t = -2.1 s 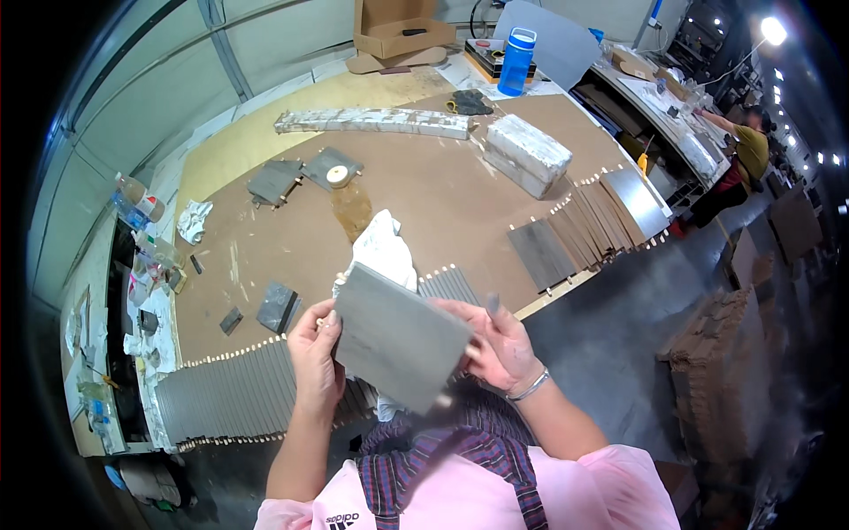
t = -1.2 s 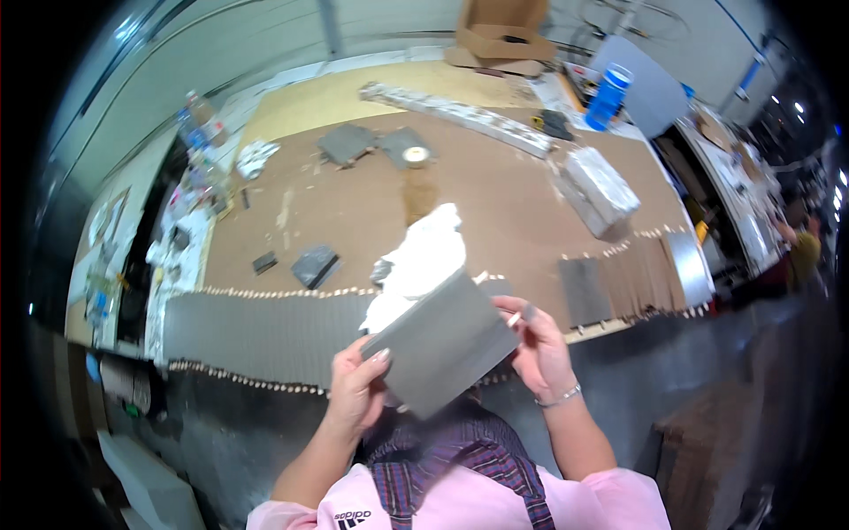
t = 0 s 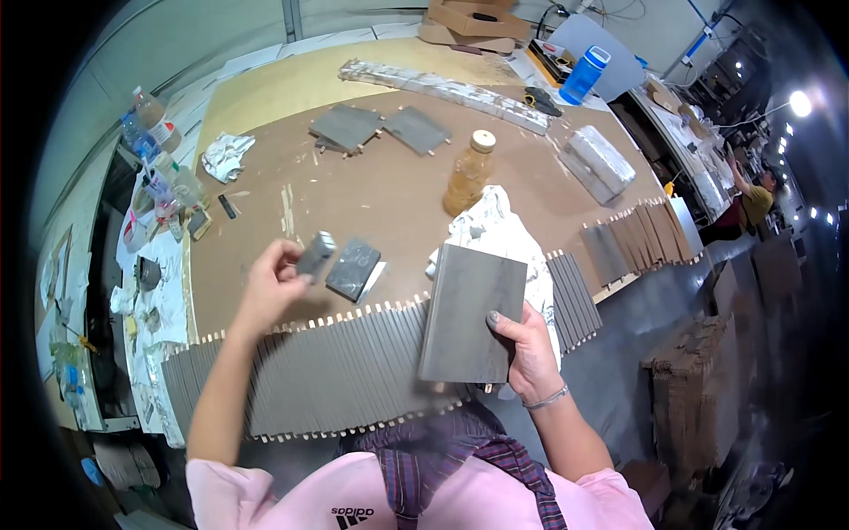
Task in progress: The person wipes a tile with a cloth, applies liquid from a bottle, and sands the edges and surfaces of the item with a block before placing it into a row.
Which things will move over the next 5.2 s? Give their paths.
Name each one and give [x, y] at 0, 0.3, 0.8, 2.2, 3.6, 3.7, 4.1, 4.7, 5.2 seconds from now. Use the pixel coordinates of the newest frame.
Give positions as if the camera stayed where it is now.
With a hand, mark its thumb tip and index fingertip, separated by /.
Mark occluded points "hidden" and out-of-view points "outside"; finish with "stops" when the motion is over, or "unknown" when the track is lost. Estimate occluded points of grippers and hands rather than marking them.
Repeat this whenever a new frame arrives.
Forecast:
gray wooden panel with dowel pegs: [472, 315] [465, 316] [473, 316] [479, 340] [469, 348] [482, 341] [447, 346] [427, 345] [427, 345]
small gray sanding block: [316, 254] [388, 286] [412, 316] [410, 343] [392, 349] [398, 370] [371, 330] [379, 375] [360, 378]
left hand: [300, 283]/[297, 262] [395, 313]/[377, 279] [404, 337]/[399, 304] [399, 364]/[402, 330] [394, 369]/[395, 333] [395, 381]/[397, 344] [351, 326]/[373, 314] [350, 353]/[368, 358] [294, 392]/[304, 392]
right hand: [490, 317]/[487, 291] [480, 314]/[477, 286] [487, 314]/[484, 289] [493, 335]/[494, 305] [484, 341]/[485, 309] [493, 334]/[494, 306] [463, 340]/[464, 306] [425, 376]/[412, 343] [402, 360]/[382, 334]

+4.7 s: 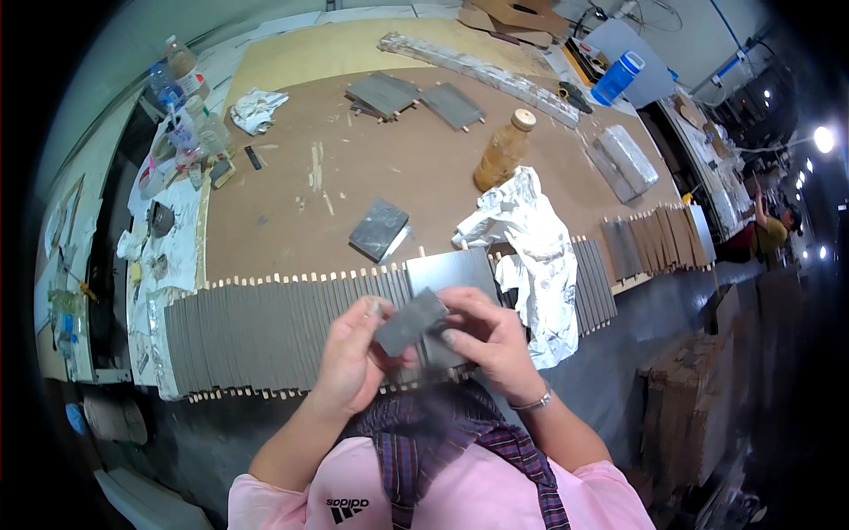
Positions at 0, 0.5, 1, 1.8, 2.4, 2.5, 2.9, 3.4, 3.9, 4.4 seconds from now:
small gray sanding block: [411, 322] [415, 310] [225, 247] [172, 224] [172, 217] [172, 217] [168, 223] [169, 224] [170, 220] [167, 235]
left hand: [374, 306]/[391, 313] [309, 343]/[319, 343] [147, 240]/[149, 242] [151, 218]/[151, 220] [150, 232]/[152, 233] [148, 235]/[149, 236] [152, 238]/[153, 238] [159, 235]/[160, 235] [160, 232]/[161, 232] [152, 237]/[169, 221]
right hand: [449, 337]/[438, 302] [432, 314]/[410, 289] [228, 247]/[228, 243] [177, 216]/[177, 223] [178, 211]/[173, 219] [177, 211]/[172, 219] [173, 215]/[169, 221] [175, 215]/[170, 222] [177, 216]/[173, 219] [177, 232]/[171, 225]

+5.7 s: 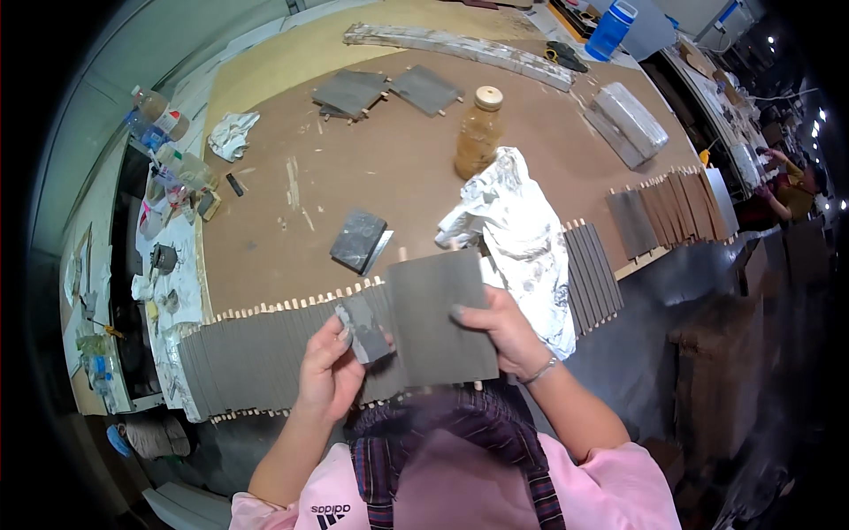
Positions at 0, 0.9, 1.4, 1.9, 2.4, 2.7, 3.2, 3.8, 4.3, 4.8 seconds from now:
gray wooden panel with dowel pegs: [442, 319] [469, 340] [464, 354] [470, 341] [489, 313] [495, 307] [554, 302] [507, 319] [483, 307] [473, 312]
small gray sanding block: [365, 330] [396, 342] [377, 298] [398, 329] [409, 374] [407, 360] [412, 381] [481, 383] [492, 366] [497, 389]
left hand: [347, 337]/[362, 310] [386, 353]/[386, 319] [373, 322]/[373, 283] [390, 342]/[388, 309] [401, 384]/[402, 355] [404, 379]/[404, 347] [405, 395]/[406, 360] [466, 394]/[478, 365] [477, 383]/[496, 351] [475, 392]/[494, 360]
right hand: [455, 314]/[443, 293] [489, 330]/[479, 293] [486, 345]/[475, 304] [492, 333]/[482, 294] [510, 307]/[505, 271] [518, 298]/[514, 265] [537, 280]/[512, 284] [474, 323]/[448, 300] [428, 340]/[406, 317] [454, 335]/[407, 338]

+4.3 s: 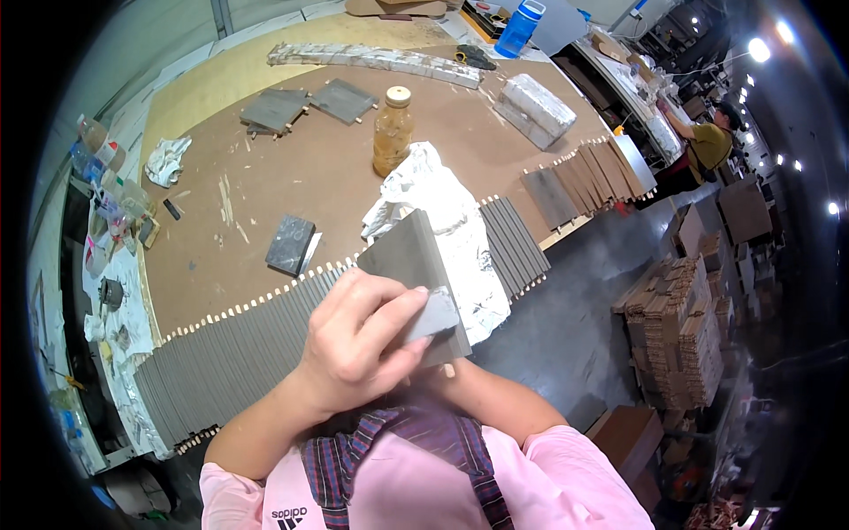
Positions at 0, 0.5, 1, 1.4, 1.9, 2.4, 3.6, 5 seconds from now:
gray wooden panel with dowel pegs: [414, 288] [403, 284] [408, 321] [447, 265] [435, 264] [453, 264] [413, 293] [428, 274]
small gray sanding block: [424, 317] [435, 336] [370, 251] [404, 324] [446, 342] [415, 344] [355, 345] [420, 349]
left hand: [416, 340]/[424, 297] [415, 347]/[424, 304] [359, 264]/[354, 224] [393, 340]/[397, 298] [429, 354]/[440, 325] [404, 358]/[412, 327] [339, 343]/[371, 318] [412, 364]/[416, 326]
right hand: [367, 328]/[344, 312] [389, 312]/[345, 321] [391, 309]/[346, 332] [446, 251]/[385, 260] [433, 248]/[381, 253] [440, 241]/[394, 246] [418, 268]/[375, 272] [490, 266]/[428, 240]

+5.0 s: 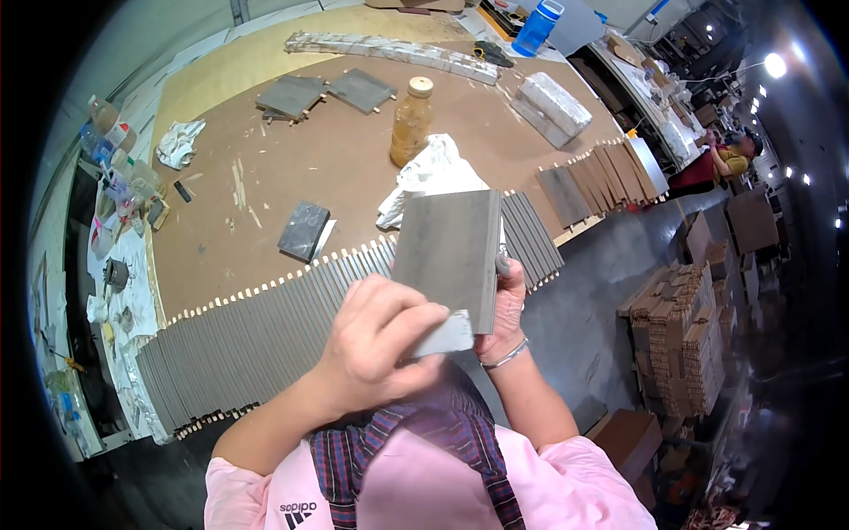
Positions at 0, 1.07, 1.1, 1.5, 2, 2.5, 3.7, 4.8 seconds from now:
gray wooden panel with dowel pegs: [447, 262] [450, 274] [450, 273] [445, 256] [441, 292] [456, 297] [480, 265] [458, 277]
small gray sanding block: [439, 337] [362, 296] [373, 291] [453, 295] [391, 241] [354, 232] [391, 310] [389, 321]
left hand: [429, 351]/[437, 312] [356, 316]/[354, 274] [369, 312]/[366, 268] [450, 313]/[447, 261] [396, 255]/[386, 216] [350, 240]/[351, 222] [375, 328]/[389, 294] [382, 326]/[399, 305]
right hand: [510, 257]/[448, 229] [495, 303]/[446, 253] [488, 309]/[442, 257] [462, 342]/[441, 248] [461, 361]/[434, 256] [523, 326]/[432, 246] [544, 281]/[475, 231] [508, 290]/[446, 250]

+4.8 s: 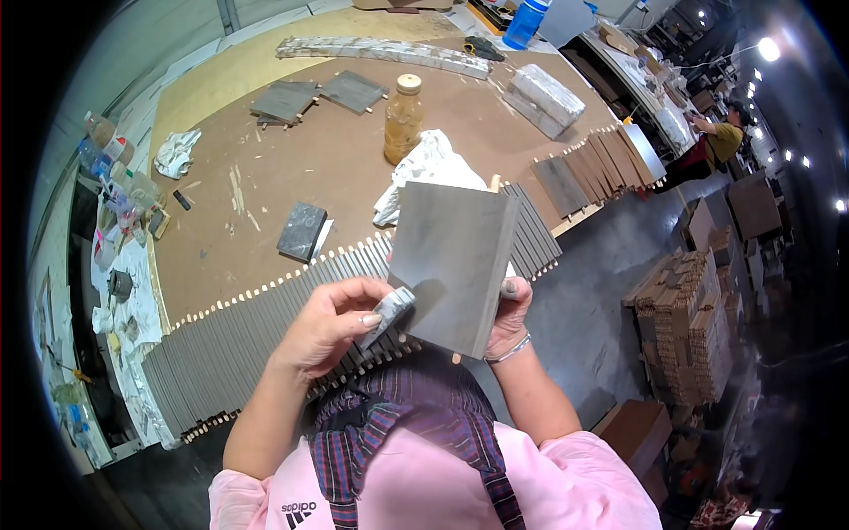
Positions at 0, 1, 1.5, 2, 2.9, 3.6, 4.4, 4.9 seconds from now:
gray wooden panel with dowel pegs: [452, 269] [468, 239] [400, 298] [398, 280] [377, 265] [399, 282] [400, 275] [437, 258]
small gray sanding block: [385, 315] [303, 316] [280, 288] [342, 277] [421, 318] [396, 287] [276, 235] [279, 274]
left hand: [377, 320]/[395, 300] [280, 313]/[321, 287] [275, 301]/[274, 263] [344, 300]/[332, 257] [413, 331]/[412, 290] [381, 298]/[379, 259] [280, 247]/[272, 221] [248, 268]/[288, 256]
right hand: [503, 280]/[440, 243] [507, 255]/[483, 229] [440, 284]/[456, 258] [438, 270]/[424, 245] [388, 330]/[388, 306] [379, 328]/[383, 318] [437, 294]/[419, 274] [474, 289]/[452, 278]

